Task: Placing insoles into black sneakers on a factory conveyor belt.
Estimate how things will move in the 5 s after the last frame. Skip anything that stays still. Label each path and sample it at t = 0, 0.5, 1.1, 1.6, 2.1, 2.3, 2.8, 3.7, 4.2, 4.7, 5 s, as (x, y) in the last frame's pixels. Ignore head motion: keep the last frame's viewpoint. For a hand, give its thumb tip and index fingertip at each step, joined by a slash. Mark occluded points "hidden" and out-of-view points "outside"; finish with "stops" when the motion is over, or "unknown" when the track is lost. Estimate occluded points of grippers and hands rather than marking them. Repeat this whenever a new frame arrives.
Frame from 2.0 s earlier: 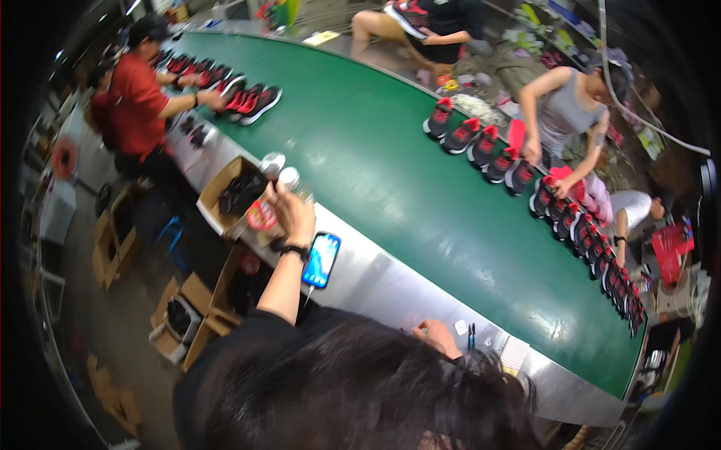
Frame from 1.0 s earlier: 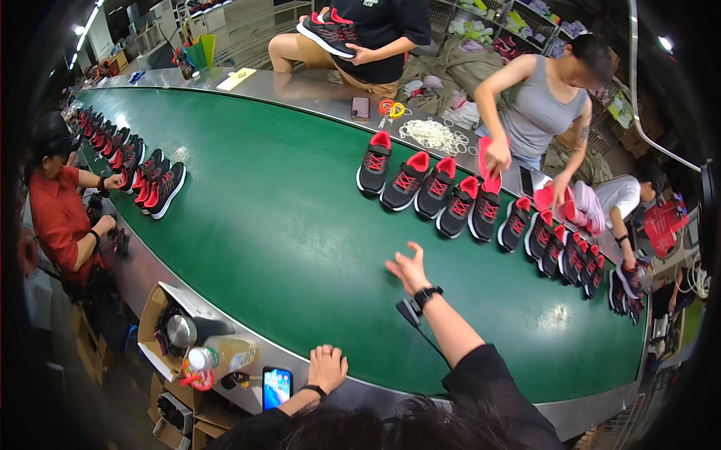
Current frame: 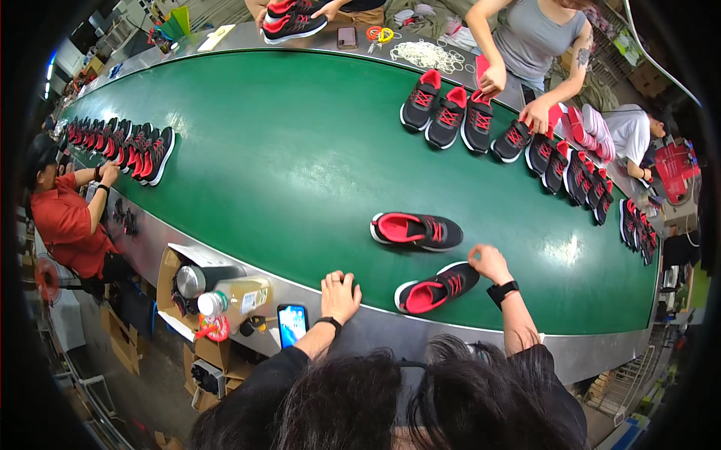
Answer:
black sneaker with red laces: (437, 289) (412, 357) (416, 447) (425, 396) (432, 386) (438, 384) (432, 366) (417, 338) (416, 350) (255, 237) (207, 292)
black sneaker with red laces: (417, 231) (414, 239) (402, 312) (389, 335) (391, 367) (395, 378) (381, 386) (401, 416) (384, 415) outside hidden
left hand: (357, 287)/(351, 278) (353, 310)/(349, 301) (362, 354)/(353, 336) (383, 352)/(366, 324) (376, 358)/(383, 358) (378, 364)/(389, 356) (348, 364)/(350, 346) (372, 361)/(369, 343) (393, 375)/(388, 352) (235, 219)/(238, 187) (387, 332)/(384, 304)
right hand: (467, 270)/(466, 257) (415, 269)/(412, 257) (421, 328)/(417, 322) (420, 360)/(432, 346) (432, 363)/(427, 352) (436, 366)/(431, 350) (432, 373)/(450, 355) (426, 365)/(422, 357) (438, 362)/(433, 362) (443, 361)/(439, 364) (444, 366)/(441, 370)

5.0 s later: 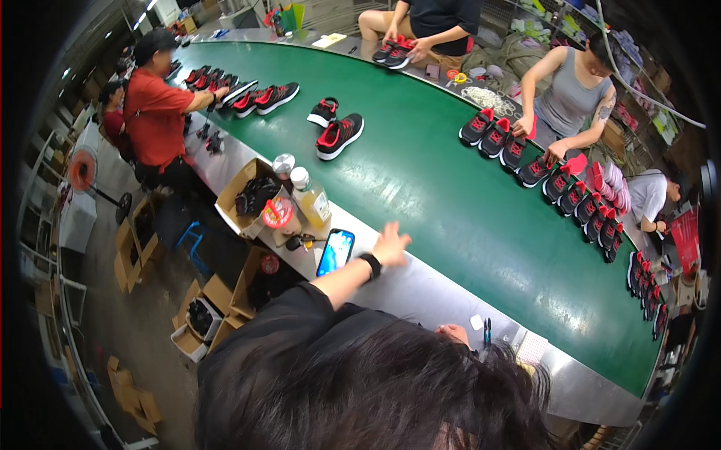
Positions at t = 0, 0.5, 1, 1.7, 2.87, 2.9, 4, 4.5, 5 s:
left hand: (405, 263)/(409, 240) (389, 294)/(410, 284) (393, 298)/(408, 291) (399, 294)/(406, 285) (409, 305)/(411, 293) (409, 305)/(411, 292) (400, 303)/(416, 295) (403, 306)/(419, 300) (419, 273)/(427, 266)
right hand: (442, 325)/(437, 331) (447, 327)/(440, 331) (511, 318)/(487, 292) outside outside outside (437, 337)/(448, 317) (447, 339)/(453, 322) (461, 309)/(471, 292)

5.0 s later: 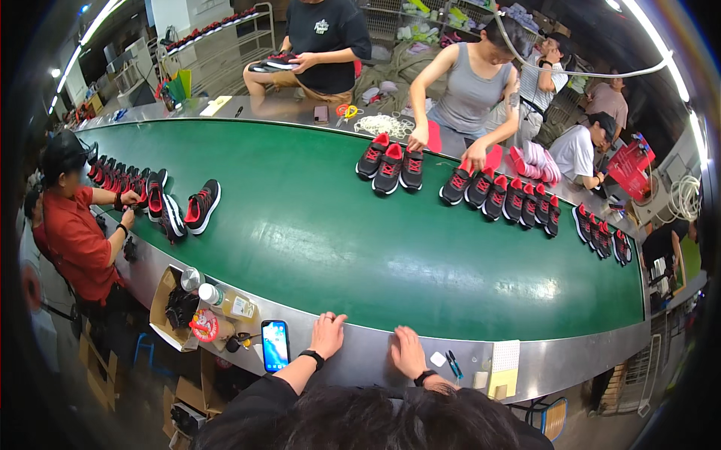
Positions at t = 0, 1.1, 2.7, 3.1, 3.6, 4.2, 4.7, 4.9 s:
black sneaker with red laces: (372, 156) (357, 163) (431, 323) (437, 349) (423, 360) (411, 361) (398, 346) (342, 275)
black sneaker with red laces: (389, 169) (384, 172) (383, 305) (372, 333) (362, 345) (372, 338) (365, 322) (304, 248)
left hand: (341, 329)/(345, 320) (350, 332)/(344, 328) (375, 324)/(385, 325) (350, 372)/(350, 348) (346, 385)/(346, 360) (386, 390)/(375, 365) (390, 383)/(376, 355) (342, 321)/(326, 290)
right hand: (395, 348)/(398, 330) (365, 188)/(383, 189) (430, 337)/(421, 339) (442, 368)/(452, 347) (431, 383)/(440, 358) (417, 383)/(415, 383) (424, 390)/(420, 392) (426, 389)/(422, 391)

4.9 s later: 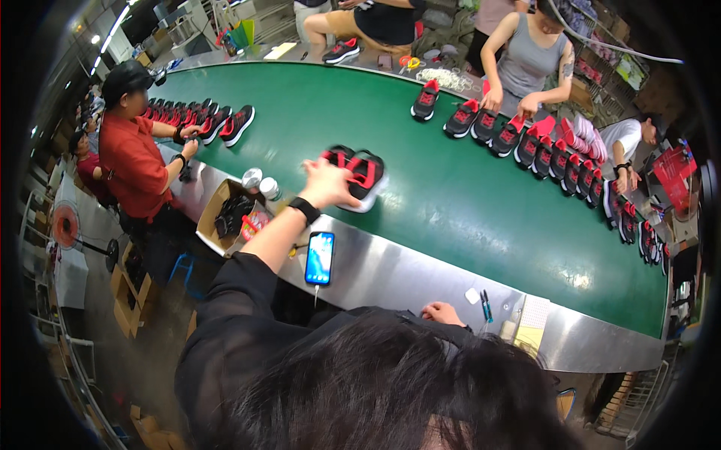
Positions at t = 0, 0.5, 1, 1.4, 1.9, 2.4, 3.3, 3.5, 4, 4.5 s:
black sneaker with red laces: (364, 179) (307, 146) stops
black sneaker with red laces: (337, 161) (277, 135) stops
black sneaker with red laces: (425, 100) (425, 100) (425, 100) (420, 99) (418, 118) (476, 224) (478, 243) (488, 261) (474, 290) (460, 293)
black sneaker with red laces: (462, 118) (462, 118) (462, 118) (462, 118) (444, 118) (425, 196) (431, 233) (425, 246) (415, 271) (422, 279)
left hand: (356, 207)/(347, 183) (393, 261)/(386, 243) (379, 226)/(371, 228) (387, 236)/(376, 234) (389, 236)/(378, 233) (378, 215)/(373, 209) (416, 266)/(419, 241) (399, 280)/(402, 245) (385, 295)/(397, 271) (409, 305)/(401, 290)
right hand: (427, 308)/(423, 311) (428, 304)/(425, 312) (426, 152)/(430, 153) (419, 122)/(432, 121) (432, 145)/(438, 141) (484, 217)/(488, 208) (473, 271)/(474, 254) (486, 296)/(501, 269) (477, 323)/(482, 296) (462, 312)/(462, 308)

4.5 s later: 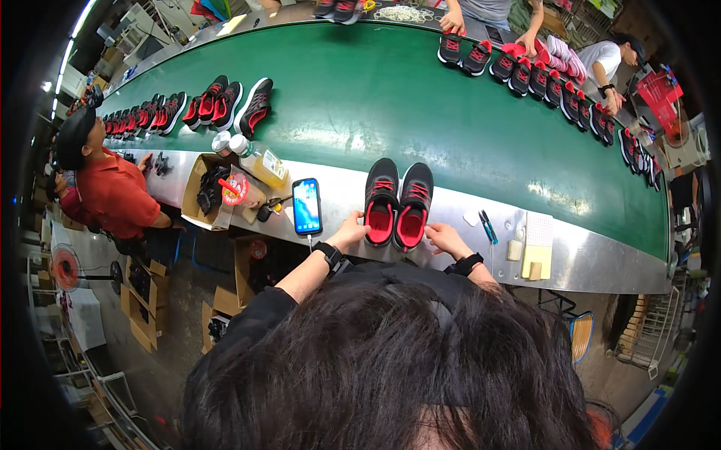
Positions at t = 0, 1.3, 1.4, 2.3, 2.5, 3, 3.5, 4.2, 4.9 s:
black sneaker with red laces: (413, 205) (418, 216) (418, 216) (400, 205) (346, 129) (298, 100) stops
black sneaker with red laces: (381, 200) (386, 207) (385, 205) (370, 202) (311, 128) (265, 98) stops
left hand: (369, 226)/(362, 215) (410, 236)/(410, 210) (409, 237)/(408, 211) (358, 222)/(355, 215) (290, 144)/(287, 138) (362, 256)/(357, 259) (371, 227)/(375, 213) (379, 236)/(385, 215) (382, 235)/(391, 217)
right hand: (424, 225)/(427, 222) (380, 166)/(386, 170) (382, 164)/(387, 169) (406, 229)/(400, 224) (346, 158)/(354, 146) (401, 226)/(407, 235) (420, 244)/(419, 239) (422, 247)/(419, 245) (434, 240)/(429, 241)

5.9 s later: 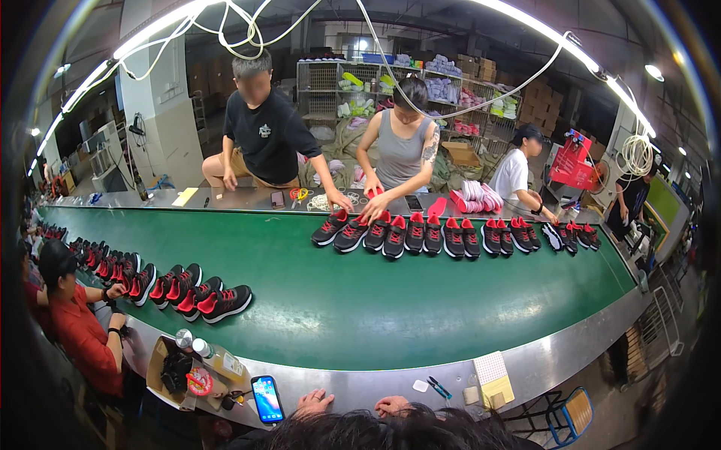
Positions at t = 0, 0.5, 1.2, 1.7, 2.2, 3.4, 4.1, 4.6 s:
left hand: (329, 411)/(333, 396) (335, 413)/(337, 398) (337, 409)/(335, 396) (337, 406)/(343, 395) (339, 408)/(346, 397) (355, 387)/(349, 381) (352, 374)/(344, 371) (344, 340)/(335, 338)
right hand: (378, 406)/(377, 407) (379, 400)/(379, 403) (368, 335)/(367, 339) (401, 417)/(402, 414) (402, 412)/(402, 412) (354, 248)/(369, 248) stops

